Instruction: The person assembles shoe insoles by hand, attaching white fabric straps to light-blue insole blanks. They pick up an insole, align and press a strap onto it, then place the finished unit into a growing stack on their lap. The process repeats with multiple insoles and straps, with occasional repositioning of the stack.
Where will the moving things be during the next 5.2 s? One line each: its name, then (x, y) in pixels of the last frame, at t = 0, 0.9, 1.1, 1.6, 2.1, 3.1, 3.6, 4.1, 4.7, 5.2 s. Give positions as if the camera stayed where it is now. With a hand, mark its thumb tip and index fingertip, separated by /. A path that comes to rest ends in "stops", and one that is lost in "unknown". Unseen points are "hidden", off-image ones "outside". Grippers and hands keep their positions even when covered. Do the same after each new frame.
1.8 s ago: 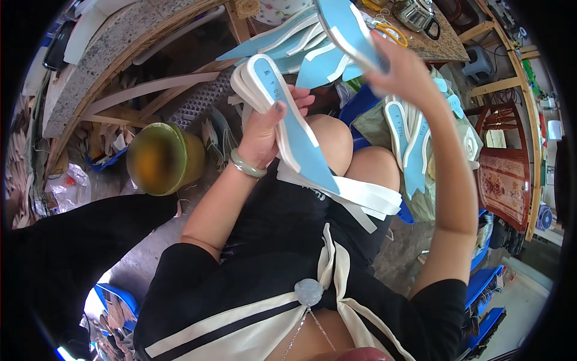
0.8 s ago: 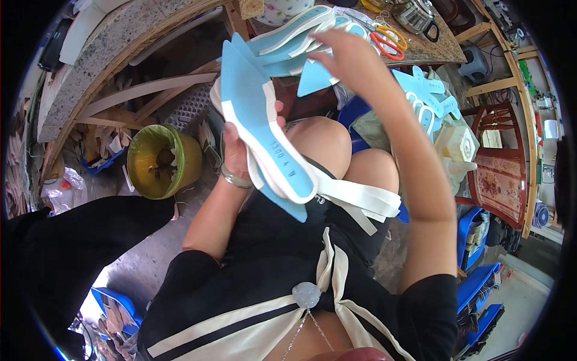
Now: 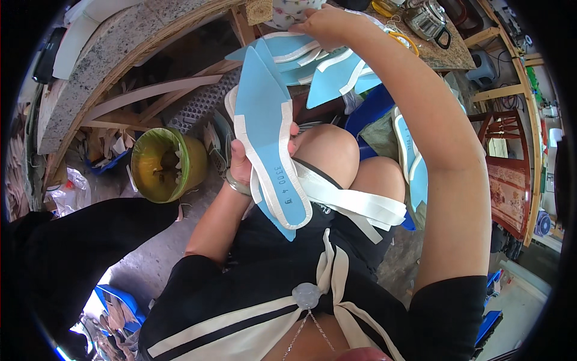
stack of light-blue insoles with white edging: (261, 162) (326, 164) (339, 184) (355, 172) (353, 168) (262, 164) (266, 156) (282, 161) (305, 144) (284, 161)
small bunch of light-blue insoles: (285, 44) (354, 294) (351, 252) (399, 212) (369, 200) (265, 165) (269, 150) (289, 159) (306, 174) hidden
small bunch of light-blue insoles: (335, 77) (335, 77) (335, 77) (335, 77) (335, 77) (335, 77) (335, 77) (342, 76) (309, 145) (291, 137)
small bunch of light-blue insoles: hidden (298, 54) (298, 54) (298, 54) (298, 54) (298, 54) (304, 47) (312, 45) stops
left hand: (225, 145)/(282, 109) (310, 141)/(348, 141) (326, 142)/(363, 144) (347, 150)/(366, 130) (351, 154)/(366, 125) (230, 158)/(271, 124) (236, 152)/(280, 123) (253, 145)/(299, 121) (281, 132)/(306, 111) (256, 137)/(291, 113)
right hand: (319, 39)/(302, 32) (398, 176)/(375, 175) (377, 175)/(350, 179) (381, 169)/(403, 121) (364, 178)/(382, 129) (327, 39)/(299, 29) (337, 34)/(316, 22) (368, 55)/(345, 47) (340, 162)/(340, 84) (295, 171)/(305, 106)

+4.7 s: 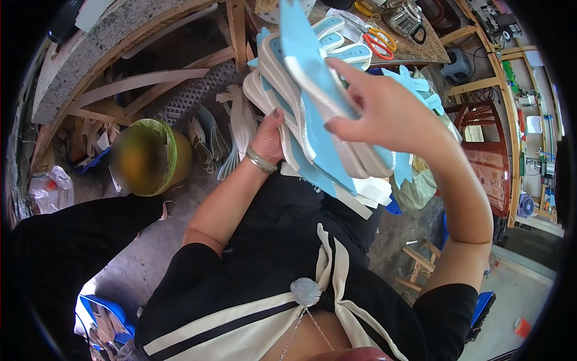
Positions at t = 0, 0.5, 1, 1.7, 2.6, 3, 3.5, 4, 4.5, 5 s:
stack of light-blue insoles with white edging: (298, 122) (281, 135) (278, 139) (280, 135) (298, 139) (286, 138) (278, 132) (276, 134) (268, 136) (248, 144)
small bunch of light-blue insoles: (325, 90) (294, 105) (284, 122) (287, 114) hidden hidden hidden hidden hidden hidden
small bunch of light-blue insoles: (326, 27) (326, 27) (299, 42) (305, 35) (313, 129) (298, 129) (289, 123) (288, 125) (278, 126) (255, 136)
light-blue insole with white edging: (350, 54) (350, 54) (350, 54) (350, 54) (350, 54) (350, 54) (322, 63) (319, 40) (301, 34) (289, 48)
left hand: (277, 109)/(297, 94) (254, 113)/(282, 97) (252, 118)/(278, 109) (252, 116)/(284, 97) (266, 109)/(296, 106) (251, 106)/(286, 101) (247, 113)/(280, 107) (249, 114)/(279, 110) (239, 120)/(271, 112) (228, 124)/(256, 117)
right hand: (339, 123)/(335, 62) (297, 135)/(303, 82) (320, 36)/(300, 30) (340, 42)/(323, 24) (318, 104)/(294, 102) (319, 94)/(284, 92) (369, 64)/(346, 43) (363, 45)/(347, 30) (355, 51)/(338, 30) (331, 66)/(327, 39)

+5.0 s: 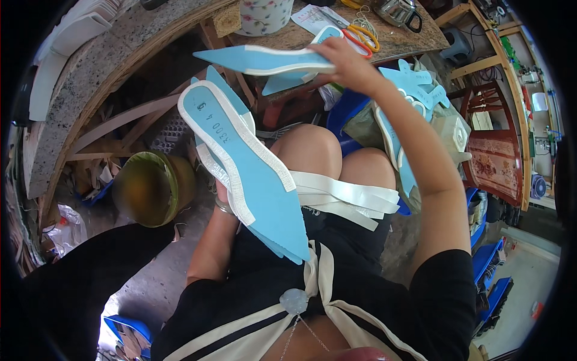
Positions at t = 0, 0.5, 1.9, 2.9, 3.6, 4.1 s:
stack of light-blue insoles with white edging: (245, 170) (252, 168) (317, 157) (323, 239) (318, 244) (316, 239)
light-blue insole with white edging: (272, 60) (303, 54) hidden hidden hidden hidden
left hand: (222, 151)/(248, 141) (226, 149)/(255, 139) (276, 118)/(300, 114) (345, 200)/(343, 196) (341, 204)/(343, 203) (350, 210)/(349, 204)
right hand: (322, 74)/(312, 45) (342, 59)/(311, 35) (343, 178)/(370, 116) (338, 284)/(330, 270) (353, 238)/(368, 181) (349, 238)/(350, 205)

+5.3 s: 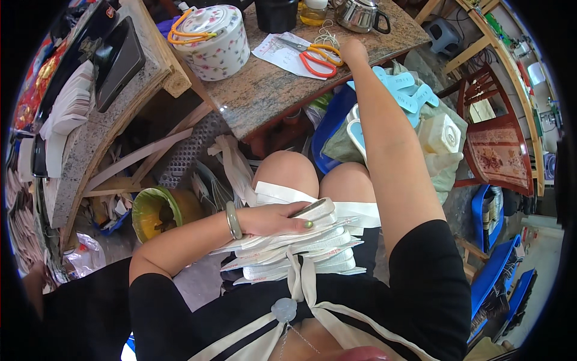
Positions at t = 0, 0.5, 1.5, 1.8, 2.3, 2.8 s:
stack of light-blue insoles with white edging: (293, 244) (295, 248) (295, 269) (294, 266) (291, 261) (273, 263)
thin white string: (328, 38) (342, 14) (306, 231) (314, 242) (310, 254) (313, 285)
left hand: (311, 227)/(314, 210) (306, 216)/(313, 209) (291, 231)/(308, 211) (286, 230)/(303, 212) (267, 227)/(282, 214) (233, 233)/(251, 219)
right hand: (342, 47)/(347, 47) (358, 5)/(354, 1) (333, 233)/(322, 199) (360, 272)/(356, 216) (345, 287)/(356, 248) (310, 292)/(315, 245)

